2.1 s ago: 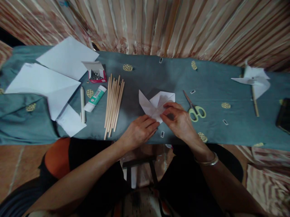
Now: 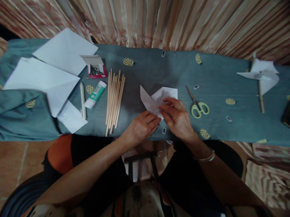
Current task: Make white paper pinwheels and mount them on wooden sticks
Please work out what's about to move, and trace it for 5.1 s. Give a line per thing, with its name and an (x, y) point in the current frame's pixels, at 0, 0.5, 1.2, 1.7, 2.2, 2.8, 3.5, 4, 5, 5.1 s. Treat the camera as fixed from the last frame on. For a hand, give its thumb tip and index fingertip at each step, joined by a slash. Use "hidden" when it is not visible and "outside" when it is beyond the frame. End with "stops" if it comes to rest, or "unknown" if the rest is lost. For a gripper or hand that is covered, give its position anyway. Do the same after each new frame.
white paper pinwheel without a stick: (157, 104) (156, 105) (157, 105) (158, 103) (160, 111) stops
left hand: (158, 125)/(161, 120) (159, 125)/(160, 122) (158, 125)/(158, 123) (153, 122)/(155, 119) (157, 130)/(157, 122) (157, 128)/(158, 126) (158, 132)/(159, 128) (158, 133)/(163, 127) stops
right hand: (163, 111)/(157, 109) (161, 114)/(154, 110) (165, 111)/(156, 107) (171, 94)/(168, 87) (176, 117)/(176, 111) (180, 121)/(175, 117) (169, 118)/(169, 119) (166, 117)/(165, 118) (164, 118)/(160, 110) (165, 118)/(160, 110)

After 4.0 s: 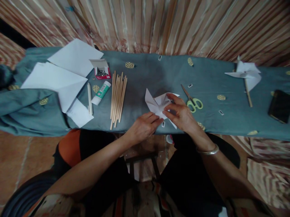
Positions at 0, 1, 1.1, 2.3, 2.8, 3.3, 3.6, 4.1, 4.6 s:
right hand: (164, 111)/(163, 113) (163, 112)/(159, 104) (163, 112)/(159, 105) (163, 113)/(161, 111) (163, 113)/(160, 110) (162, 113)/(159, 109) (162, 113)/(157, 106) stops

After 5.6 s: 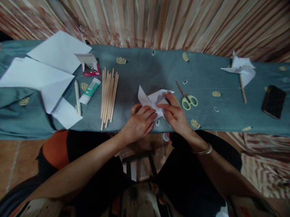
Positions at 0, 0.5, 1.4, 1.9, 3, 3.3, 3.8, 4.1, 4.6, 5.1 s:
white paper pinwheel without a stick: (154, 103) (153, 103) (154, 103) (152, 104) (154, 104) (154, 103) (153, 103) (153, 101) (152, 103) (147, 105)
left hand: (154, 123)/(157, 116) (154, 123)/(158, 116) (154, 123)/(158, 117) (154, 123)/(158, 116) (154, 123)/(158, 116) (153, 123)/(159, 115) (153, 121)/(157, 113) (153, 121)/(157, 111) (130, 99)/(128, 91) (138, 100)/(143, 102)
right hand: (164, 110)/(155, 106) (162, 112)/(152, 107) (164, 112)/(154, 106) (160, 112)/(148, 104) (163, 112)/(154, 110) (164, 113)/(154, 105) (159, 117)/(154, 112) (160, 114)/(154, 112) (162, 111)/(156, 111) (157, 114)/(151, 112)

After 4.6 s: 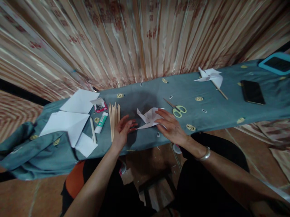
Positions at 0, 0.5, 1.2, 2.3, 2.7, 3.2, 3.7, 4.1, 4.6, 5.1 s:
white paper pinwheel without a stick: (149, 119) (145, 123) (141, 125) (139, 124) (134, 121) (123, 116) (103, 109) (68, 107) (60, 108) (64, 107)
left hand: (132, 121)/(130, 116) (137, 120)/(142, 121) (144, 126)/(142, 123) (143, 125)/(140, 121) (137, 124)/(134, 119) (125, 117)/(120, 112) (103, 110)/(102, 108) (68, 110)/(65, 109) (59, 111)/(54, 109) (64, 110)/(59, 108)
right hand: (158, 124)/(154, 125) (155, 127)/(150, 126) (152, 132)/(145, 129) (149, 134)/(139, 130) (147, 135)/(136, 130) (144, 132)/(133, 127) (135, 119)/(131, 119) (109, 111)/(108, 113) (100, 107)/(100, 107) (98, 106)/(93, 103)

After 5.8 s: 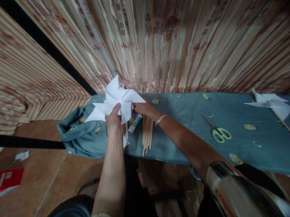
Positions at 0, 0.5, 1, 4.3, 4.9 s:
white paper pinwheel without a stick: (121, 101) (121, 102) (153, 110) (180, 133) (180, 133)
left hand: (120, 104)/(117, 102) (121, 104)/(118, 102) (153, 110)/(148, 107) (185, 134)/(178, 129) (184, 136)/(180, 131)
right hand: (135, 105)/(131, 103) (137, 105)/(133, 104) (179, 133)/(180, 134) (185, 136)/(183, 135) (184, 136)/(184, 135)

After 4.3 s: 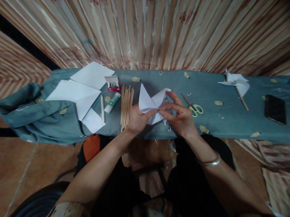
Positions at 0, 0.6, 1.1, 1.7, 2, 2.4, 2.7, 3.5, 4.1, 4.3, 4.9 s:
small metal thumbtack: (158, 110) (158, 111) (158, 112) (159, 112) (159, 111) (157, 111) (155, 108) (155, 109) (155, 107) (154, 107) (154, 109)
left hand: (159, 109)/(153, 104) (159, 111)/(155, 107) (159, 113)/(158, 109) (158, 112)/(157, 110) (157, 112)/(157, 110) (157, 111)/(157, 109) (156, 110)/(156, 108) (157, 108)/(156, 108) (157, 107)/(151, 104) (156, 107)/(152, 104) (158, 109)/(154, 107)
right hand: (160, 111)/(159, 111) (160, 111)/(160, 111) (160, 111)/(159, 111) (160, 112)/(160, 113) (160, 113)/(160, 112) (159, 111)/(156, 106) (157, 110)/(156, 104) (155, 108)/(154, 104) (157, 107)/(157, 109) (155, 106)/(153, 104) (155, 108)/(153, 105)

